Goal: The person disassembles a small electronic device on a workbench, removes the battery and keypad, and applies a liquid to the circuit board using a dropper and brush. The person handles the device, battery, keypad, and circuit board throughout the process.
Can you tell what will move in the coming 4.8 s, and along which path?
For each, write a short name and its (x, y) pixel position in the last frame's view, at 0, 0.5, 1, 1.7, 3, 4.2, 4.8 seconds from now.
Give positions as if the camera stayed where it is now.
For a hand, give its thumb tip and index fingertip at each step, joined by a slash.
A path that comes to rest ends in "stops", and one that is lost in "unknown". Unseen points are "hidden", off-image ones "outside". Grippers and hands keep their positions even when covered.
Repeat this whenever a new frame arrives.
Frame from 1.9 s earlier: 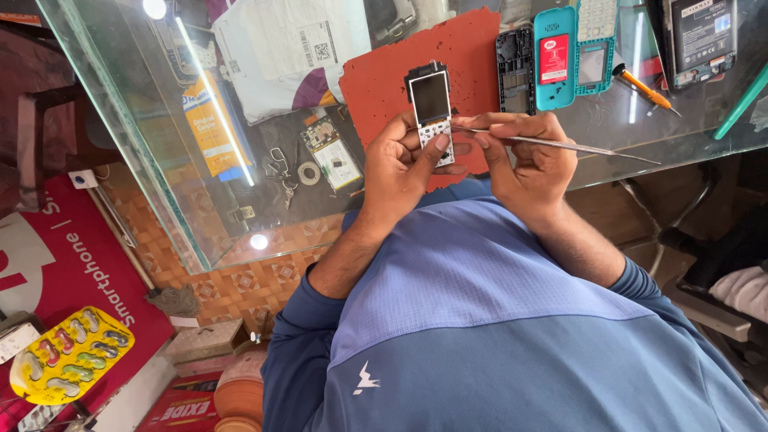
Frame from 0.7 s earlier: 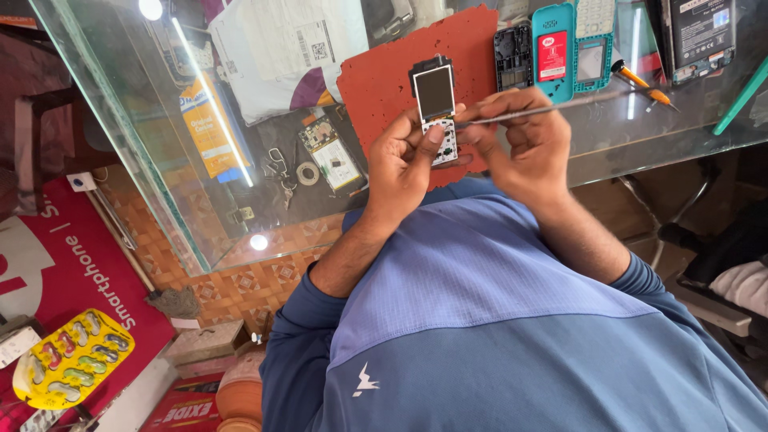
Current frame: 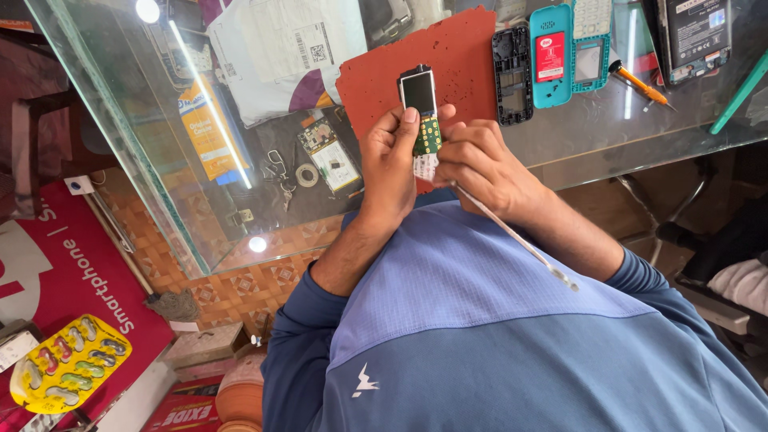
green phone circuit board with screen: (421, 112) (399, 98) (408, 96) (398, 98) (389, 110) stops
white keypad membrane: (425, 167) (561, 138) (582, 129) (592, 132) stops
thin metal pry tool: (510, 233) (683, 177) (630, 174) (613, 131) (583, 124) stops
dropper bottle: hidden hidden hidden hidden hidden (491, 131) (475, 135)
left hand: (409, 110)/(431, 113) (382, 105)/(403, 90) (386, 103)/(408, 84) (394, 115)/(401, 86) (388, 128)/(390, 91) (397, 128)/(387, 87) (396, 128)/(386, 88)
right hand: (447, 181)/(438, 174) (585, 127)/(594, 133) (600, 115)/(616, 121) (611, 133)/(611, 121) unknown

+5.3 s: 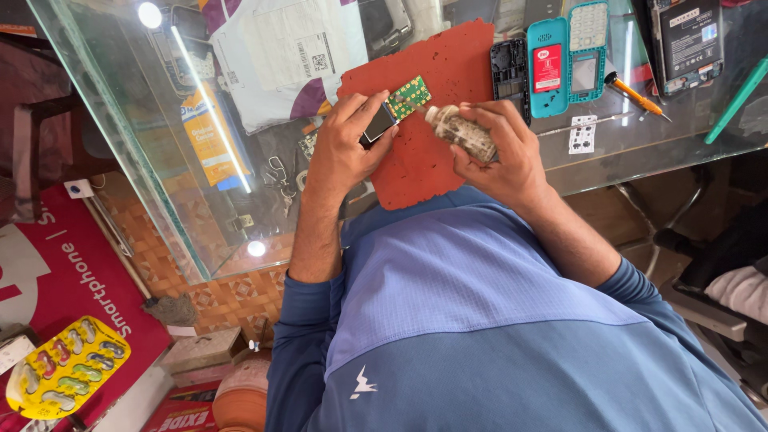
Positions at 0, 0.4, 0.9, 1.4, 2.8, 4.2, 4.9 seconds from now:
green phone circuit board with screen: (392, 109) (392, 111) (392, 112) (390, 111) (411, 113) (404, 108) (405, 107)
dropper bottle: (463, 133) (484, 132) (475, 133) (482, 151) hidden hidden hidden
green cleaning brush: (734, 102) (734, 102) (734, 102) (734, 102) (734, 102) (449, 135) (449, 133)
left hand: (395, 131)/(385, 90) (395, 131)/(386, 92) (396, 134)/(386, 93) (394, 131)/(384, 93) (415, 130)/(401, 88) (408, 125)/(396, 93) (410, 124)/(399, 91)
right hand: (456, 147)/(467, 110) (473, 144)/(489, 109) (467, 146)/(480, 110) (474, 159)/(490, 126) outside (464, 158)/(447, 107) (461, 163)/(435, 115)

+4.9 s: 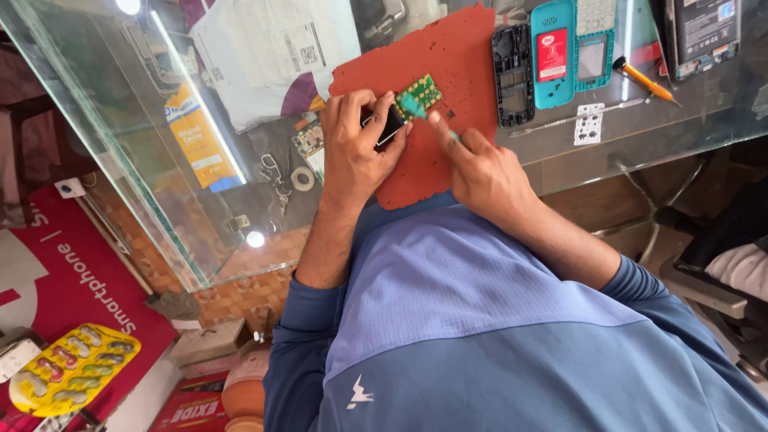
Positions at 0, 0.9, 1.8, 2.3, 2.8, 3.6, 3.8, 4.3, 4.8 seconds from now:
green cleaning brush: (446, 134) (437, 128) (460, 125) (435, 124) (438, 128) (450, 114) (462, 133) (450, 134) (443, 141)
left hand: (405, 126)/(392, 93) (406, 118)/(375, 71) (402, 118)/(379, 73) (402, 113)/(371, 65) (405, 114)/(376, 67) (409, 113)/(384, 72) stops
right hand: (459, 164)/(431, 116) (445, 157)/(423, 107) (459, 158)/(446, 109) (442, 157)/(421, 107) (448, 164)/(426, 109) (457, 153)/(440, 93) (464, 159)/(448, 102) (456, 159)/(439, 103) (456, 162)/(439, 109)

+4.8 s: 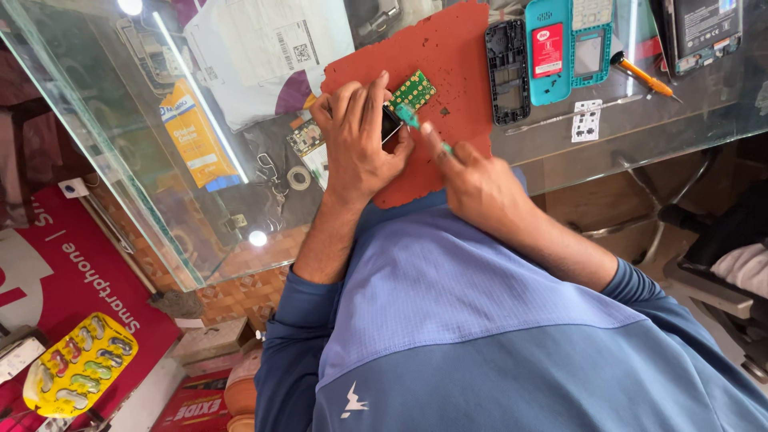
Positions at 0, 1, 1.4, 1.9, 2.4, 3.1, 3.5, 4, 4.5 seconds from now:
green cleaning brush: (443, 145) (449, 134) (456, 138) (438, 137) (439, 139) (436, 132) (436, 130) (438, 138) (455, 136)
right hand: (456, 167)/(437, 114) (456, 161)/(437, 110) (464, 166)/(446, 111) (449, 160)/(424, 109) (448, 160)/(424, 111) (445, 160)/(419, 111) (445, 159)/(416, 107) (450, 162)/(428, 109) (462, 162)/(441, 112)

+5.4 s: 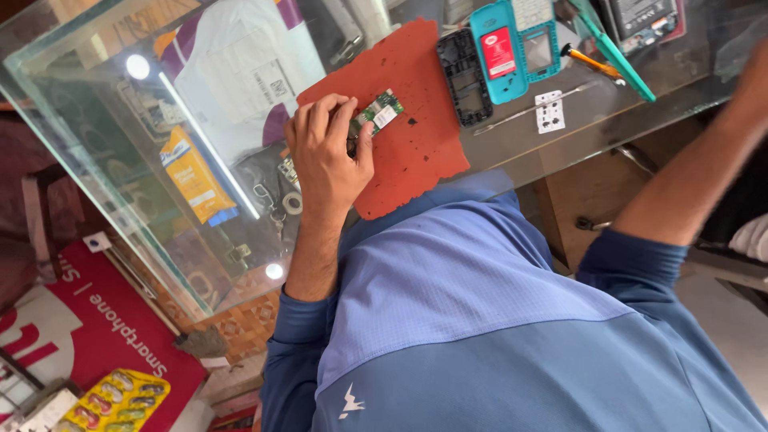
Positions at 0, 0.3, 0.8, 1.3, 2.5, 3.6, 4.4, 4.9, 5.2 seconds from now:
dropper bottle: hidden hidden hidden (426, 153) (445, 158) (455, 148) (451, 138) (462, 149) (459, 148)
left hand: (368, 126)/(355, 104) (371, 146)/(347, 116) (374, 136)/(360, 109) (379, 96)/(371, 95) (368, 145)/(337, 112) (386, 133)/(356, 104) (386, 131)/(365, 104) stops

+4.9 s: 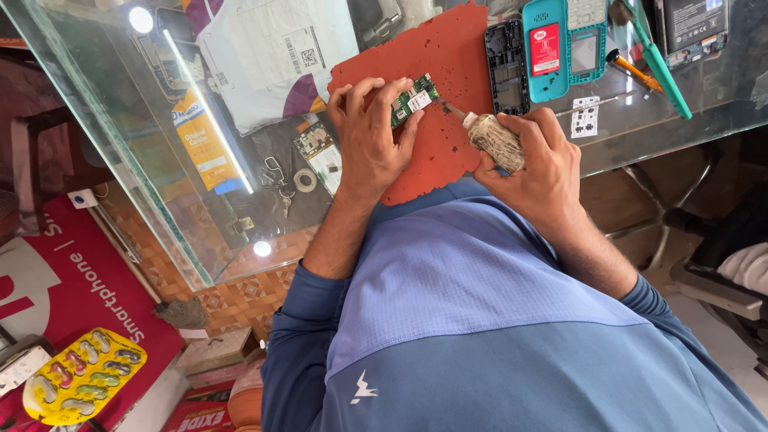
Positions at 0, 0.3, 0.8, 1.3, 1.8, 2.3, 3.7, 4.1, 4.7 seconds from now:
dropper bottle: (496, 142) (493, 140) (481, 134) (483, 127) (761, 61) hidden hidden hidden hidden
green cleaning brush: (659, 65) (659, 65) (659, 65) (659, 65) (659, 65) (659, 65) (461, 122) (451, 114) (459, 132)
left hand: (420, 109)/(405, 82) (421, 110)/(405, 82) (420, 110)/(405, 83) (422, 110)/(406, 84) (428, 107)/(414, 78) (430, 108)/(420, 75) (420, 105)/(415, 91) (418, 105)/(415, 85) (419, 102)/(413, 83)
right hand: (483, 153)/(502, 117) (481, 153)/(500, 114) (472, 147)/(490, 107) (472, 142)/(492, 100) (751, 68)/outside unknown

